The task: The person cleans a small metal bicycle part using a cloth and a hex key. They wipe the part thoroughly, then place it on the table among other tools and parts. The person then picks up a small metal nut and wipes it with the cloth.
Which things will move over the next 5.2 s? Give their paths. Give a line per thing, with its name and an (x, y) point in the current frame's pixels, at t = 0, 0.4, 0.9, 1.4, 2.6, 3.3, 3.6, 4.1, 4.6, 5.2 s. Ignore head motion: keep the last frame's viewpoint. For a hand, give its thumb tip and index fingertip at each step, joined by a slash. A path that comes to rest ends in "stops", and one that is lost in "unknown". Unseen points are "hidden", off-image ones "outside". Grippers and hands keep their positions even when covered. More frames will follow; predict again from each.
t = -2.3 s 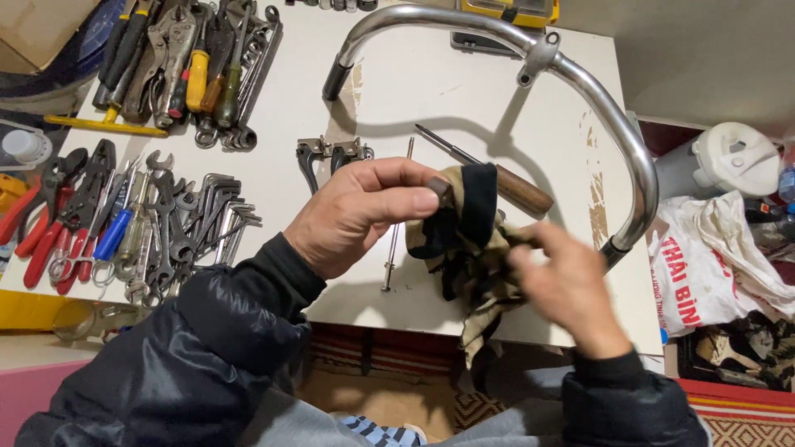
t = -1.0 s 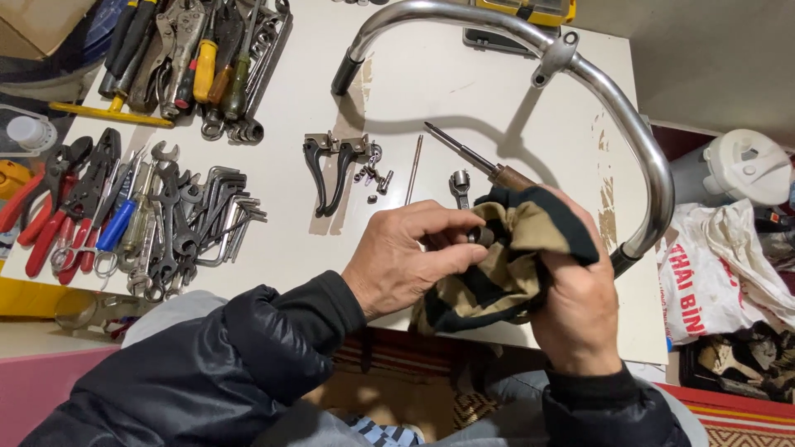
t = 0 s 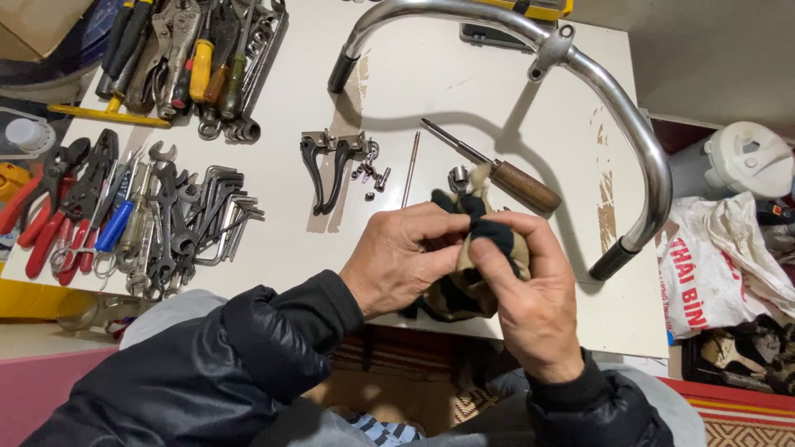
black and tan striped cloth: (478, 258) (479, 280) (469, 284) (471, 282) (479, 278) (482, 270) (480, 275) (492, 222) (498, 241) (505, 249)
left hand: (477, 250)/(478, 231) (478, 258)/(484, 234) (480, 260)/(478, 240) (476, 257)/(479, 230) (474, 270)/(486, 243) (478, 269)/(483, 242) (476, 272)/(484, 246) (458, 248)/(461, 234) (466, 249)/(468, 247) (462, 246)/(471, 237)
right hand: (479, 243)/(485, 222) (509, 226)/(502, 218) (512, 224)/(503, 220) (503, 223)/(496, 220) (500, 235)/(507, 224) (496, 242)/(511, 218) (499, 234)/(513, 219) (473, 258)/(493, 215) (512, 241)/(531, 209) (528, 237)/(539, 204)

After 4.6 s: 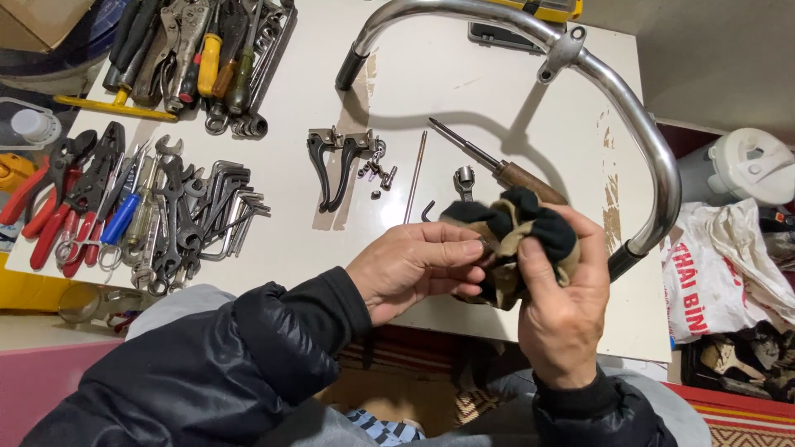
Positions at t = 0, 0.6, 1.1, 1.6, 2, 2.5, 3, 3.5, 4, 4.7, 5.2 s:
black and tan striped cloth: (512, 242) (518, 251) (494, 270) (498, 279) (487, 300) (486, 336) (485, 282) (475, 317) (478, 277) (488, 286) (465, 296)
dark metal cone nut: (484, 250) (487, 239) hidden hidden hidden hidden hidden hidden (459, 239) (451, 234) (463, 235)
left hand: (479, 250)/(480, 248) (476, 247)/(484, 238) (476, 253)/(477, 233) (482, 251)/(486, 247) (473, 263)/(480, 262) (478, 272)/(484, 256) (469, 253)/(472, 262) (476, 270)/(469, 267) (456, 226)/(471, 236) (447, 219)/(462, 233) (461, 238)/(472, 245)
right hand: (527, 243)/(546, 211) (543, 240)/(554, 206) (489, 266)/(494, 242) (506, 275)/(507, 247) (492, 284)/(491, 263) (494, 275)/(474, 256) (489, 278)/(493, 255) (487, 272)/(488, 265) (523, 257)/(513, 234) (533, 271)/(534, 236) (481, 272)/(486, 228)

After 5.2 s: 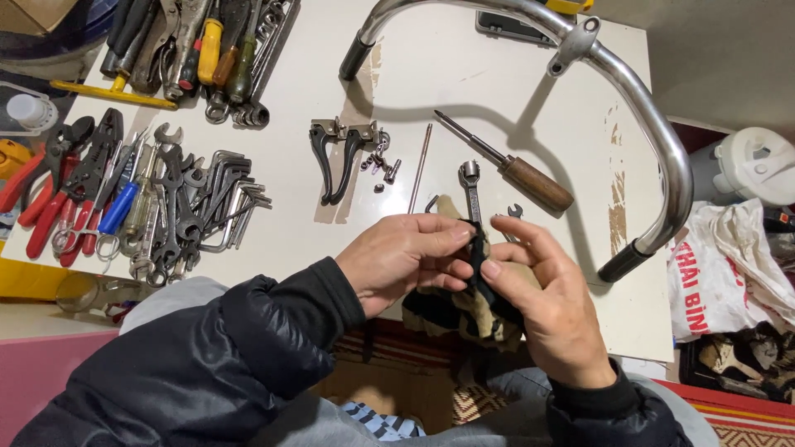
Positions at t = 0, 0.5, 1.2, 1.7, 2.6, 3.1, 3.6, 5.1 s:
black and tan striped cloth: (470, 292) (489, 286) (472, 288) (479, 282) (482, 290) (462, 291) (474, 286) (478, 301)
left hand: (468, 233)/(478, 240) (458, 225)/(468, 227) (467, 226)/(479, 230) (464, 229)/(473, 226) (478, 243)/(477, 248) (463, 219)/(465, 231) (471, 229)/(470, 227) (470, 260)/(477, 258)
right hand: (488, 268)/(493, 223) (535, 265)/(524, 254) (495, 262)/(492, 257) (505, 267)/(507, 245) (495, 268)/(495, 243) (483, 261)/(492, 225) (501, 254)/(503, 243) (480, 283)/(482, 269)

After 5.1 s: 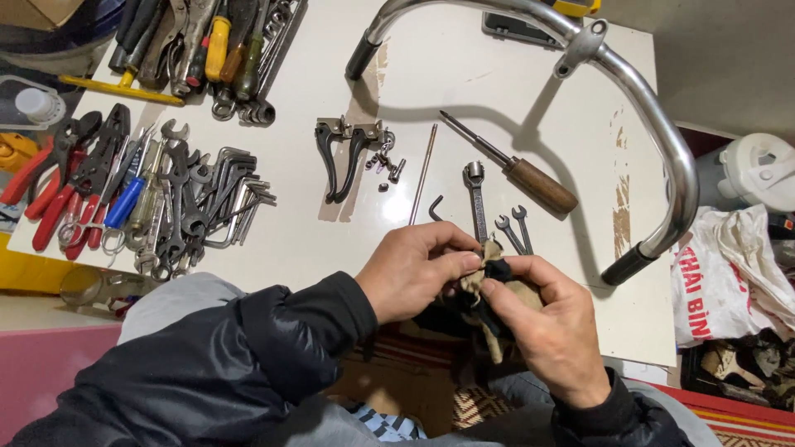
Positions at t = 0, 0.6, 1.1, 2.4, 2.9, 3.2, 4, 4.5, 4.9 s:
black and tan striped cloth: (482, 302) (483, 300) (477, 274) (474, 289) (459, 269) (470, 270) (458, 270) (448, 264) (464, 280)
left hand: (475, 261)/(481, 259) (474, 270)/(480, 263) (473, 234)/(475, 238) (464, 254)/(461, 256) (455, 244)/(445, 265) (456, 237)/(463, 235) (461, 235)/(457, 243) (451, 236)/(436, 264) (462, 236)/(461, 238)
right hand: (485, 284)/(486, 271) (494, 280)/(491, 270) (501, 254)/(498, 235) (474, 258)/(478, 252) (466, 251)/(469, 253) (473, 247)/(473, 224) (473, 246)/(472, 252) (464, 247)/(464, 245) (476, 240)/(472, 237)

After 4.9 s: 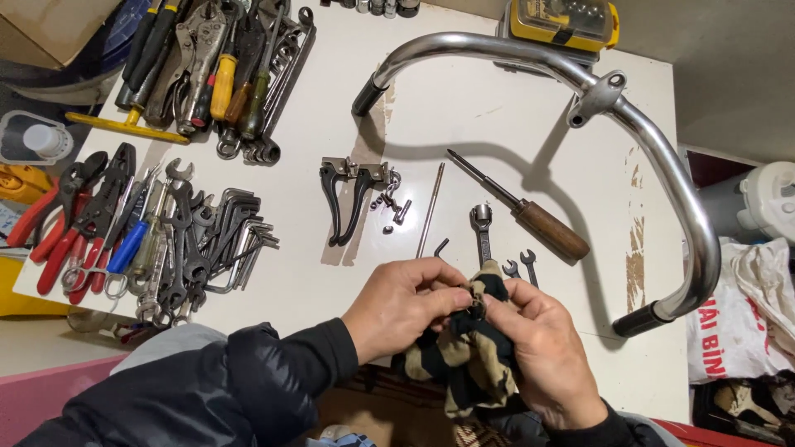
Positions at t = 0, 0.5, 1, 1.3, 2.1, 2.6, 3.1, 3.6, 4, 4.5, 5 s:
black and tan striped cloth: (470, 341) (557, 302) (599, 302) (601, 301) (599, 337) (619, 359) (624, 369) (602, 366) (586, 349) (563, 310) (562, 310)
dark metal cone nut: (476, 299) (419, 212) (425, 190) (428, 179) stops
long thin steel bolt: (424, 241) (424, 241) (424, 241) (424, 241) (424, 241) (424, 241) (427, 244) (439, 250) stops
left hand: (468, 297)/(467, 297) (419, 216)/(424, 198) (407, 183)/(421, 184) (428, 188)/(423, 177) (373, 280)/(363, 266) (399, 306)/(376, 316) (419, 316)/(407, 303) (421, 330)/(420, 306) (405, 318)/(389, 289) (366, 246)/(369, 235) (399, 222)/(386, 218)
right hand: (483, 299)/(479, 294) (610, 274)/(610, 266) (653, 280)/(653, 279) (654, 276)/(658, 275) (663, 304)/(663, 282) (695, 322)/(690, 305) (708, 330)/(698, 317) (683, 326)/(679, 312) (642, 320)/(653, 314) (627, 303)/(649, 290) (626, 291)/(642, 282)

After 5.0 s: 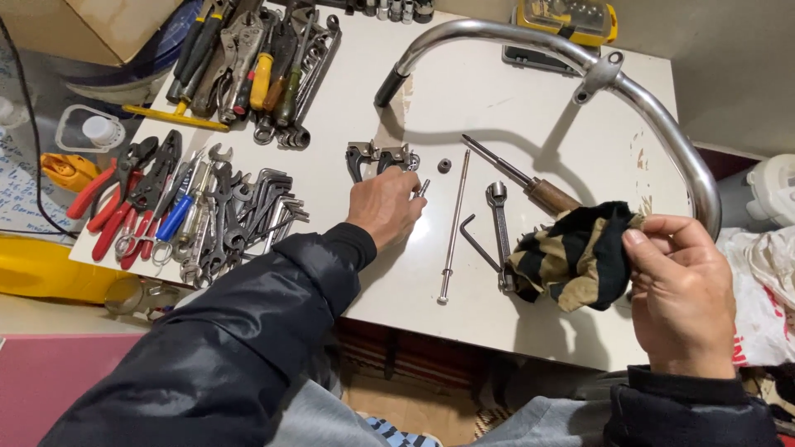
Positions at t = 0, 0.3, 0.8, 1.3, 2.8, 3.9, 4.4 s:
black and tan striped cloth: (574, 258) (566, 263) (564, 260) (564, 260) (556, 252) (516, 293) (508, 299)
small silver sleeve nut: (422, 187) (422, 187) (427, 189) (424, 198) (491, 227) hidden hidden
left hand: (419, 196)/(407, 193) (415, 195)/(404, 199) (424, 195)/(407, 200) (417, 200)/(410, 201) (487, 231)/(482, 242) (507, 275)/(499, 282) (503, 253)/(490, 287)
right hand: (631, 234)/(646, 225) (614, 242)/(621, 230) (605, 237)/(612, 210) (605, 237)/(609, 222) (590, 245)/(585, 229) (520, 279)/(515, 271) (517, 280)/(510, 271)

